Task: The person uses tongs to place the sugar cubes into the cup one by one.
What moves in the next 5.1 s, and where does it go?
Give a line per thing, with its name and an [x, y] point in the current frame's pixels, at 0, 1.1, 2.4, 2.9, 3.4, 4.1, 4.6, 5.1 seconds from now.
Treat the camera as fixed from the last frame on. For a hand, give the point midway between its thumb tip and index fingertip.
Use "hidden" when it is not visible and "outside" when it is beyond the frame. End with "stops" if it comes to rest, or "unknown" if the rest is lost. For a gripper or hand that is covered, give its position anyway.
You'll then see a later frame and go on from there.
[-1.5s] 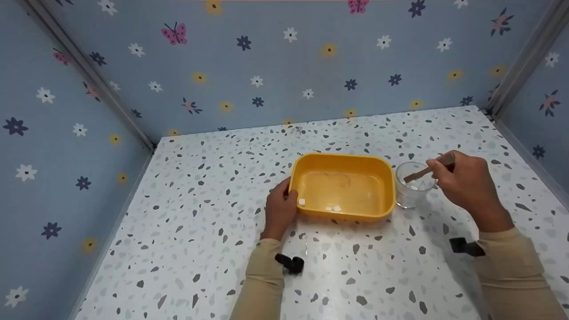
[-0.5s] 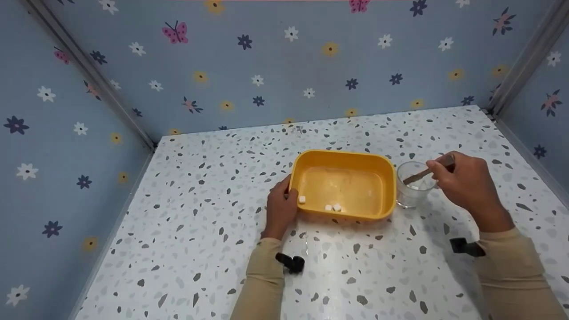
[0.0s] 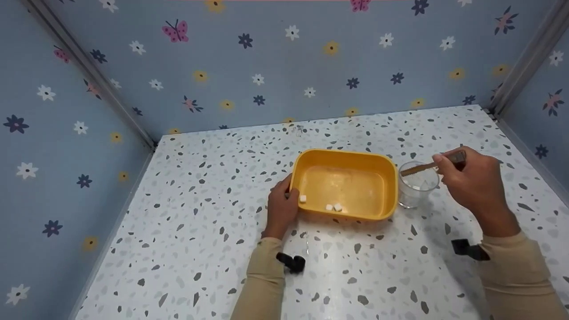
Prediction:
metal tongs: [429, 165] [404, 173] [363, 201] stops
right hand: [431, 155] [402, 165] [357, 196] [350, 202] stops

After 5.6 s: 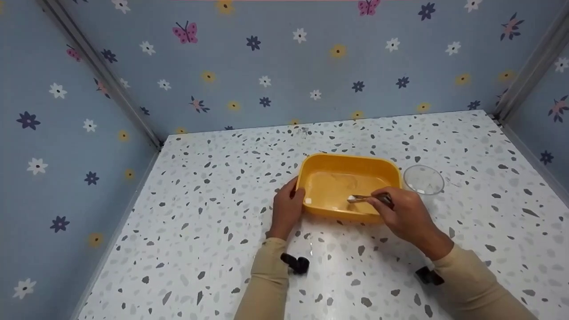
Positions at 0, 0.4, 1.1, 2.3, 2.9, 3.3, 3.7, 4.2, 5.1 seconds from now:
metal tongs: [370, 198] [374, 195] [381, 189] [402, 177] [410, 173] [418, 169] [428, 167] [429, 170] [425, 176]
white sugar cube: [351, 198] [354, 195] [360, 188] [381, 173] [389, 169] [397, 167] [409, 165] [413, 170] hidden
right hand: [363, 195] [367, 192] [377, 187] [397, 172] [406, 168] [415, 165] [425, 161] [425, 163] [418, 169]

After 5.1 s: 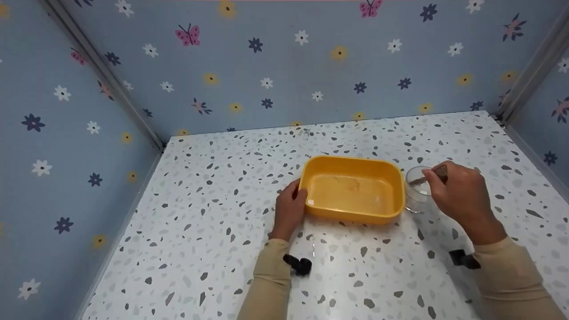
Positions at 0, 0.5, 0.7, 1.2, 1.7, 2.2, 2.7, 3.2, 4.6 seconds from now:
metal tongs: [428, 177] [429, 175] [429, 174] [432, 171] [418, 171] [405, 176] [392, 183] [379, 192] [354, 209]
right hand: [421, 170] [427, 166] [428, 164] [432, 161] [416, 164] [404, 170] [390, 178] [375, 190] [343, 208]

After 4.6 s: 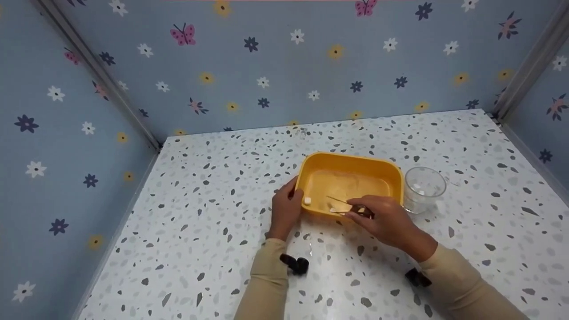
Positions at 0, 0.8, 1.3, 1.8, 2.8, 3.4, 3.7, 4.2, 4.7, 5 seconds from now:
metal tongs: [350, 208] [328, 206] [326, 205] [325, 204] [327, 202] [328, 203] [329, 201] [331, 198] [335, 195] [340, 195]
white sugar cube: [308, 201] [308, 201] [308, 201] [308, 201] [308, 201] [310, 200] [310, 198] [312, 197] [316, 195] [319, 194]
right hand: [340, 207] [318, 205] [316, 205] [317, 203] [324, 204] [326, 202] [327, 199] [331, 195] [335, 191] [338, 190]

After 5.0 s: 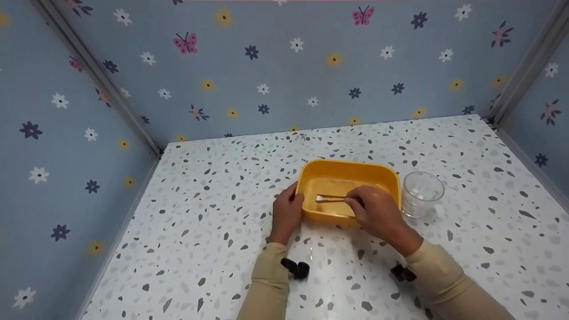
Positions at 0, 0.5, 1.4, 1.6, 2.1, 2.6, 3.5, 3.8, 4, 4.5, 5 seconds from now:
metal tongs: [340, 199] [343, 200] [355, 196] [359, 194] [372, 186] [382, 180] [404, 169] [416, 166] [421, 166] [433, 168] [439, 172]
white sugar cube: [319, 198] [322, 200] [334, 195] [337, 193] [349, 183] [357, 178] [377, 165] [387, 162] [392, 161] [403, 165] [409, 171]
right hand: [338, 194] [342, 195] [357, 193] [362, 191] [376, 183] [386, 176] [410, 165] [420, 163] [428, 161] [439, 163] [444, 166]

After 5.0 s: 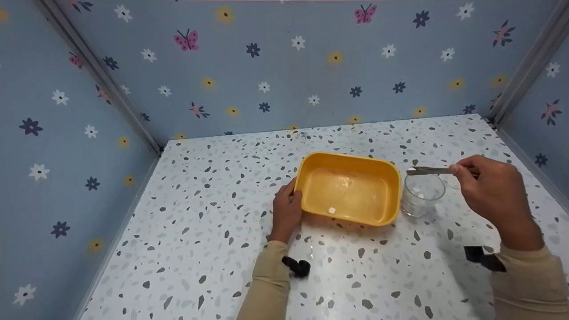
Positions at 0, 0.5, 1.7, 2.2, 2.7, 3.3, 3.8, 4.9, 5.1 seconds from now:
metal tongs: [440, 171] [441, 177] [443, 187] [443, 190] [442, 191] [439, 182] [436, 171] [405, 184] [395, 191]
right hand: [446, 165] [446, 168] [445, 177] [445, 182] [442, 182] [444, 174] [446, 166] [405, 177] [394, 185]

